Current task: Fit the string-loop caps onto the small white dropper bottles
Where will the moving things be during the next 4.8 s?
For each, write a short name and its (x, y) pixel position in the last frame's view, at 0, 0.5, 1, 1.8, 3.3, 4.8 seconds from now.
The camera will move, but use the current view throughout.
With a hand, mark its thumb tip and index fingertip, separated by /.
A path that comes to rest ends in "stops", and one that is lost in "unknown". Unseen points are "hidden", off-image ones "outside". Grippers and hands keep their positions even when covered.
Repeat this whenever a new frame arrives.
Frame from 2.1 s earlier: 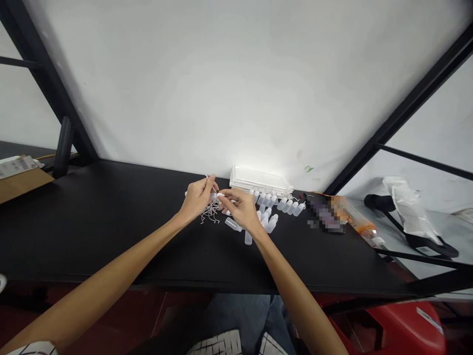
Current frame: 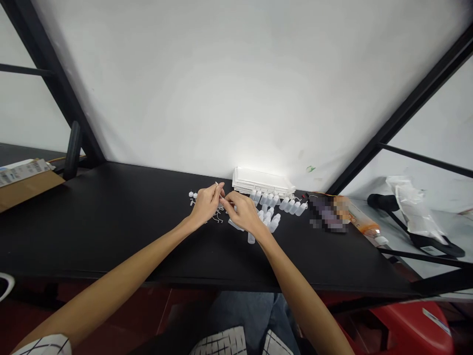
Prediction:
left hand: (224, 185)/(224, 198) (222, 185)/(222, 196) (225, 183)/(224, 196) (233, 193)/(232, 197) (233, 196)/(232, 199) (226, 196)/(233, 198)
right hand: (223, 199)/(226, 209) (222, 200)/(225, 208) (224, 198)/(224, 204) (242, 186)/(241, 190) (234, 195)/(233, 190) (231, 197)/(229, 195)

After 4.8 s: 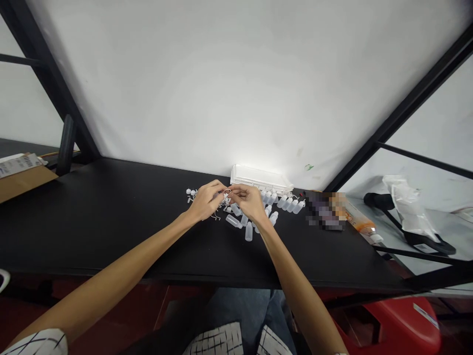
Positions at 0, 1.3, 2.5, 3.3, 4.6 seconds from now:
small white dropper bottle with string-loop cap: (220, 196) (279, 186) (306, 207) stops
small white dropper bottle: (234, 221) (234, 221) (235, 222) (221, 200) (209, 181)
left hand: (223, 193)/(231, 196) (230, 190)/(235, 187) (234, 219)/(233, 217) (228, 205)/(227, 202) (213, 183)/(213, 177)
right hand: (229, 194)/(227, 192) (269, 173)/(268, 175) (312, 202)/(308, 201) (318, 193)/(317, 194) (223, 199)/(222, 204)

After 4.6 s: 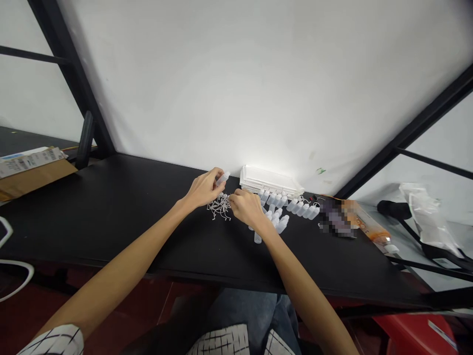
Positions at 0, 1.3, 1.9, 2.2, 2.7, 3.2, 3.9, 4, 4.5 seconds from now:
small white dropper bottle: (221, 180) (232, 192) (232, 190) (233, 190) (235, 190) (234, 193) (233, 194) (233, 193) (236, 189)
thin white string loop: (229, 200) (240, 185) (239, 185) (240, 186) (238, 188) hidden hidden hidden (240, 186)
left hand: (224, 183)/(224, 177) (231, 196)/(232, 191) (233, 192)/(235, 187) (234, 191)/(237, 186) (234, 184)/(235, 193) (234, 182)/(225, 197) (231, 184)/(222, 198) (231, 185)/(224, 198) (237, 186)/(236, 193)
right hand: (233, 200)/(231, 204) (249, 187)/(242, 182) (243, 188)/(237, 185) (243, 184)/(237, 184) (239, 192)/(237, 189) (236, 198)/(235, 196) (234, 195)/(231, 197) (235, 193)/(232, 195) (239, 189)/(237, 189)

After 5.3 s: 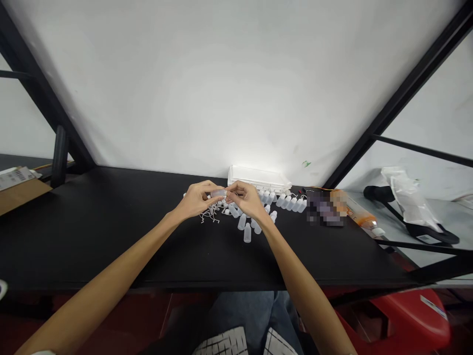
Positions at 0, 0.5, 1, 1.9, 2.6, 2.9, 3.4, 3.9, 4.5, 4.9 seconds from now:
thin white string loop: (226, 192) (226, 192) (226, 191) (229, 190) (228, 190) (227, 186) (215, 179) (216, 182) hidden hidden
small white bottle cap: hidden hidden hidden hidden hidden hidden hidden (230, 200) (229, 190) (223, 191)
left hand: (224, 196)/(226, 189) (223, 197)/(227, 191) (223, 196)/(227, 190) (226, 195)/(230, 188) (222, 194)/(229, 190) (224, 194)/(226, 186) (221, 189)/(218, 184) (222, 191)/(218, 183) (220, 184)/(215, 187) (217, 179)/(213, 189)
right hand: (226, 192)/(226, 192) (224, 195)/(224, 195) (224, 194)/(226, 193) (231, 191)/(226, 189) (224, 194)/(226, 193) (230, 185)/(227, 187) (238, 184)/(232, 181) (231, 201)/(228, 201) (237, 187)/(233, 190) (229, 188)/(228, 191)

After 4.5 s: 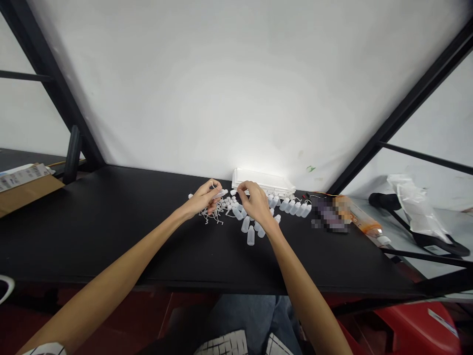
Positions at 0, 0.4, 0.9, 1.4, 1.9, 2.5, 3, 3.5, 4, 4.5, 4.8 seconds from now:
small white bottle cap: (234, 192) (228, 193) (227, 193) (226, 194) (226, 196) (228, 198) (225, 196) stops
left hand: (225, 186)/(220, 189) (222, 181)/(218, 191) (219, 179)/(216, 189) (220, 178)/(215, 189) (220, 179)/(215, 191) (220, 182)/(216, 193) (217, 181)/(215, 192) stops
right hand: (242, 190)/(237, 192) (234, 190)/(233, 193) (227, 195)/(225, 191) (227, 196)/(224, 192) (227, 192)/(226, 204) (227, 189)/(228, 204) (224, 195)/(225, 198) (223, 198)/(221, 194) (219, 197)/(218, 202) (220, 196)/(222, 205) (222, 195)/(222, 203)

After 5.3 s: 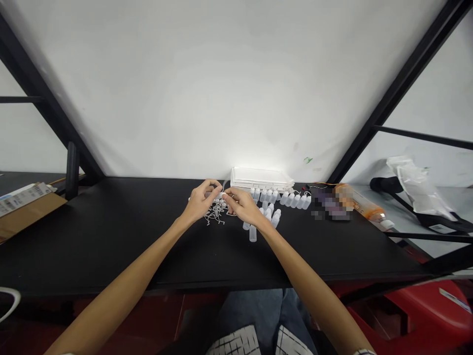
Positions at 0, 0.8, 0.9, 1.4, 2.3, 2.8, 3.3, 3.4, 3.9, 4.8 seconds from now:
small white dropper bottle: (216, 195) (216, 194) (216, 194) (216, 196) (217, 196) (218, 198) (217, 196) (216, 196) (216, 197) (265, 186)
thin white string loop: (225, 184) (227, 184) (226, 184) (226, 185) (226, 185) (225, 187) (224, 184) (222, 183) (223, 186) (254, 179)
small white bottle cap: (222, 195) (223, 188) (222, 188) (223, 192) (223, 191) (224, 195) (223, 192) (222, 192) (223, 193) (300, 192)
left hand: (221, 187)/(220, 187) (223, 187)/(223, 192) (222, 187)/(224, 191) (226, 191)/(224, 200) (225, 191)/(222, 201) (226, 193)/(218, 204) (224, 190)/(218, 202) (223, 189)/(218, 201) (224, 191)/(217, 203) (219, 185)/(226, 194)
right hand: (223, 195)/(222, 200) (234, 184)/(233, 186) (232, 185)/(231, 188) (231, 186)/(232, 185) (230, 187)/(230, 185) (230, 190)/(229, 188) (231, 187)/(229, 185) (230, 187)/(229, 189) (227, 191)/(228, 193) (253, 175)/(253, 175)

